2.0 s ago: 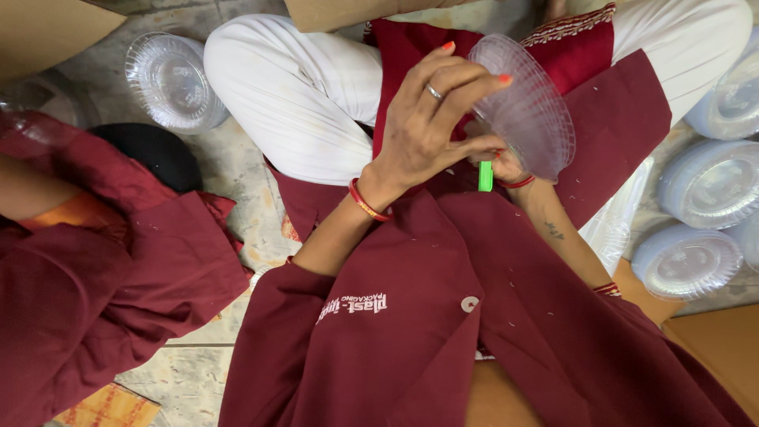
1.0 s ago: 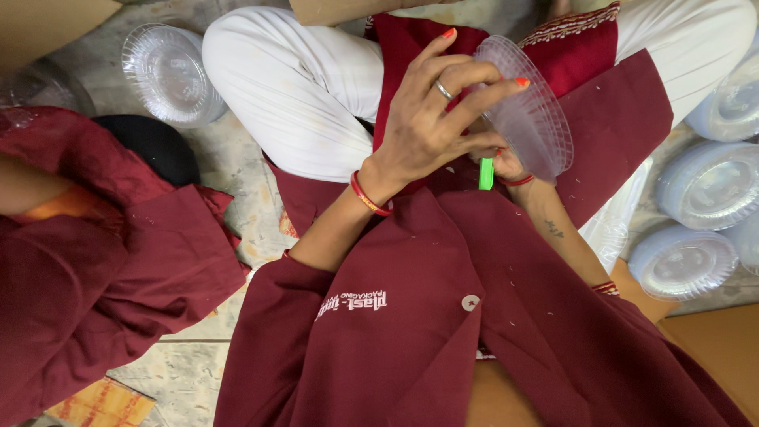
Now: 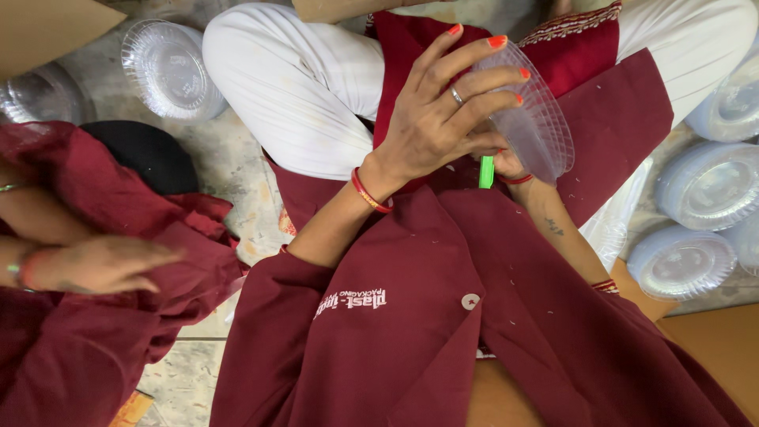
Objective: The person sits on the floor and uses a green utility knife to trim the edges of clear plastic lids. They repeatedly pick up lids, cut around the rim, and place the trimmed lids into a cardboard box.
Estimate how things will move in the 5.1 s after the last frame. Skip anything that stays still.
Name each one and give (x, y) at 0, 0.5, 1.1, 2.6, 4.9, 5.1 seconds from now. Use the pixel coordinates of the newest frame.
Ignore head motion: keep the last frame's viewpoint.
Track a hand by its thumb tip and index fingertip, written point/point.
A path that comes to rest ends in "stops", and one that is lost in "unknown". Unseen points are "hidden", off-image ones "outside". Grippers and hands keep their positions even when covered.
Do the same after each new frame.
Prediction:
green utility knife: (486, 170) (486, 170) (487, 168) outside hidden (664, 40)
clear plastic lid stack: (528, 109) (528, 107) (525, 107) (474, 84) (418, 103) (409, 108)
left hand: (511, 142)/(511, 95) (515, 139)/(527, 82) (509, 140)/(519, 91) (446, 79)/(453, 52) (406, 97)/(395, 52) (385, 115)/(367, 59)
right hand: (513, 140)/(476, 88) (514, 126)/(474, 82) (513, 120)/(474, 81) outside unknown

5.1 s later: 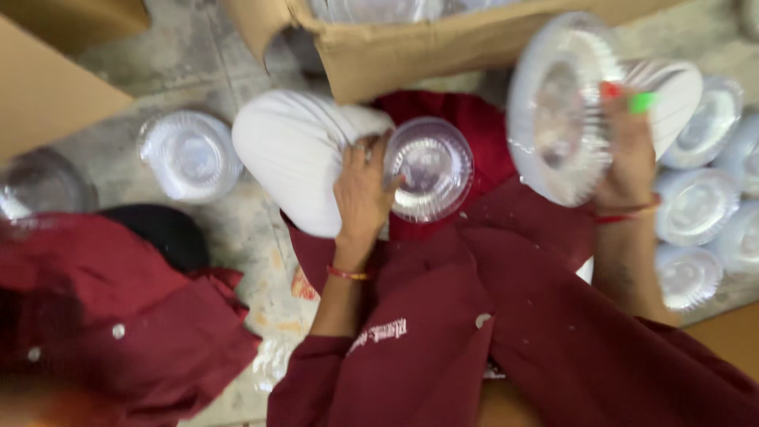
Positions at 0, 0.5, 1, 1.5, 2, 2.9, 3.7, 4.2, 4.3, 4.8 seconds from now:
green utility knife: (640, 103) (484, 215) (475, 207) (472, 207) (471, 208) (478, 202) (476, 202) (479, 203) (484, 203) (499, 123)
clear plastic lid stack: (427, 168) (444, 167) stops
clear plastic lid stack: (563, 109) (507, 161) (529, 148) (522, 156) (522, 156) (518, 164) (517, 167) (518, 168) (523, 171) (453, 166)
left hand: (405, 176)/(387, 130) (523, 225)/(499, 112) (545, 190)/(562, 121) (547, 185)/(544, 142) (551, 187)/(562, 138) (555, 193)/(558, 156) (554, 191)/(565, 153) (554, 192)/(566, 146) (554, 196)/(571, 152) (409, 190)/(416, 186)
right hand: (607, 91)/(591, 82) (474, 166)/(458, 134) (504, 138)/(472, 121) (495, 144)/(471, 129) (491, 146)/(471, 133) (488, 149)/(475, 139) (482, 146)/(470, 137) (490, 147)/(471, 139) (484, 153)/(467, 143) (475, 119)/(478, 126)

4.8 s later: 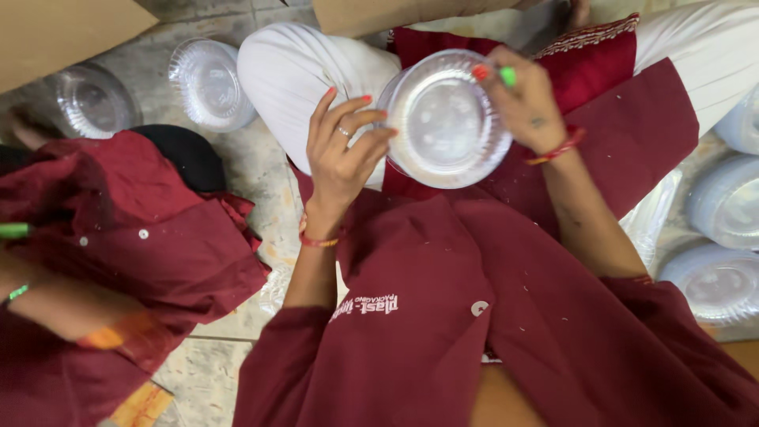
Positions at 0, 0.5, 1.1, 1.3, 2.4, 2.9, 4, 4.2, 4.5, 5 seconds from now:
green utility knife: (508, 77) (488, 88) outside outside (483, 179) (493, 177) (508, 172) stops
clear plastic lid stack: (447, 120) (438, 78) (439, 113) (437, 113) (430, 121) stops
clear plastic lid stack: hidden hidden outside outside (538, 85) (539, 85) (549, 88) stops
left hand: (387, 136)/(390, 131) (438, 94)/(435, 49) (439, 81)/(439, 44) (436, 85)/(438, 51) (505, 136)/(488, 50) (522, 134)/(497, 67) (538, 142)/(522, 87) (539, 143)/(522, 94) (542, 146)/(527, 96) (542, 145)/(541, 89)
right hand: (480, 70)/(485, 79) (442, 88)/(468, 56) outside outside (526, 112)/(503, 86) (517, 114)/(497, 83) (534, 94)/(508, 62) (538, 87)/(516, 64) (524, 81)/(513, 71) (530, 98)/(511, 69)

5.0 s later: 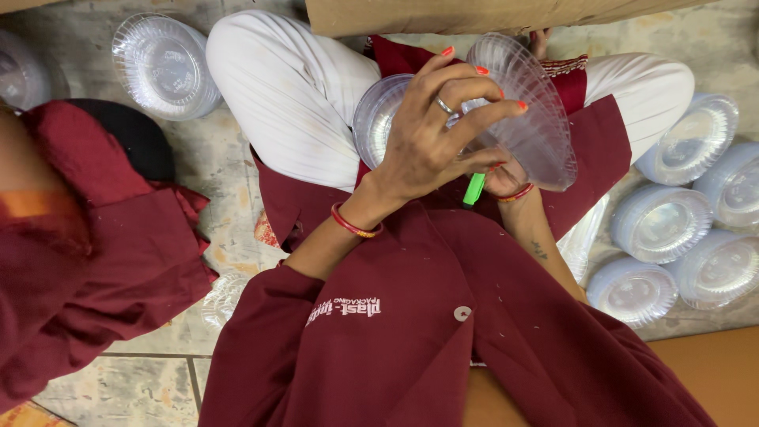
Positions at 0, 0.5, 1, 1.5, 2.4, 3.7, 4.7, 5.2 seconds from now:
green utility knife: (476, 185) (477, 183) (475, 186) (475, 188) (522, 121) (541, 101) (500, 109) (511, 106)
clear plastic lid stack: (522, 111) (517, 113) (517, 115) (516, 120) (485, 125) (467, 88) (479, 86) (487, 87)
left hand: (513, 158)/(520, 108) (511, 158)/(511, 113) (509, 161)/(522, 102) (514, 161)/(521, 108) (467, 146)/(477, 102) (421, 119)/(439, 73) (421, 108)/(464, 72) (434, 108)/(471, 79)
right hand: (496, 117)/(481, 90) (509, 117)/(477, 91) (507, 112)/(477, 91) (502, 116)/(477, 93) (498, 119)/(486, 94) (547, 96)/(517, 86) (485, 119)/(474, 95) (458, 139)/(485, 77)

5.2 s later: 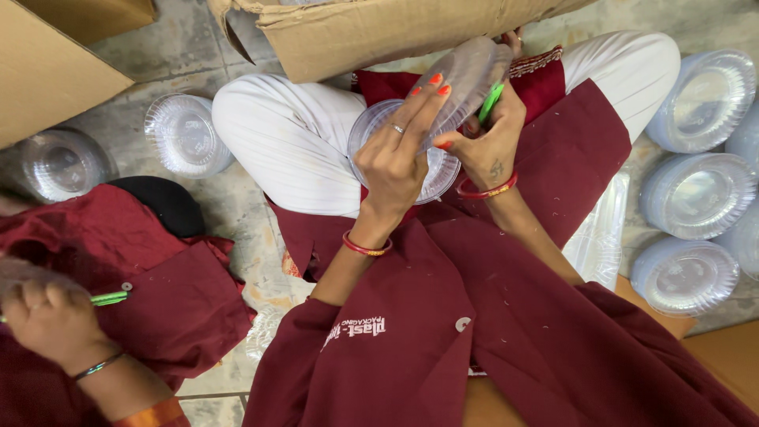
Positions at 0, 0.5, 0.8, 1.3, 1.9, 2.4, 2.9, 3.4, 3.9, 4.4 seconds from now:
green utility knife: (490, 103) (477, 121) (561, 99) (532, 106) (515, 116) (497, 127) (500, 127) (495, 132) (495, 120) (493, 116)
clear plastic lid stack: (460, 90) (465, 87) (449, 106) (450, 120) (464, 98) (444, 110) (442, 105) (441, 102) (444, 97) (445, 96)
left hand: (415, 120)/(439, 87) (424, 117)/(440, 97) (418, 113)/(393, 74) (411, 114)/(401, 78) (418, 127)/(425, 103) (419, 136)/(435, 130) (426, 139)/(443, 136) (425, 130)/(442, 120) (430, 125)/(447, 110) (435, 125)/(449, 104)
right hand: (441, 145)/(463, 81) (441, 147)/(451, 118) (491, 102)/(527, 89) (497, 104)/(507, 87) (529, 87)/(499, 100) (483, 133)/(487, 122) (499, 136)/(496, 124) (492, 130)/(488, 137) (460, 142)/(479, 133) (444, 146)/(481, 124)

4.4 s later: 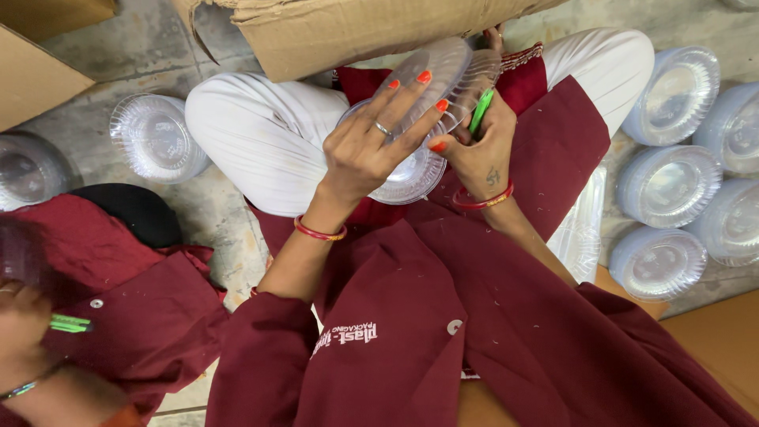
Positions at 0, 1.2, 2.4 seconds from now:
green utility knife: (480, 111) (449, 118) (523, 95)
clear plastic lid stack: (432, 91) (432, 82) (425, 111)
left hand: (422, 121)/(437, 100) (414, 108)/(434, 76) (384, 95)/(377, 57)
right hand: (432, 144)/(467, 120) (416, 121)/(439, 116) (515, 73)/(503, 81)

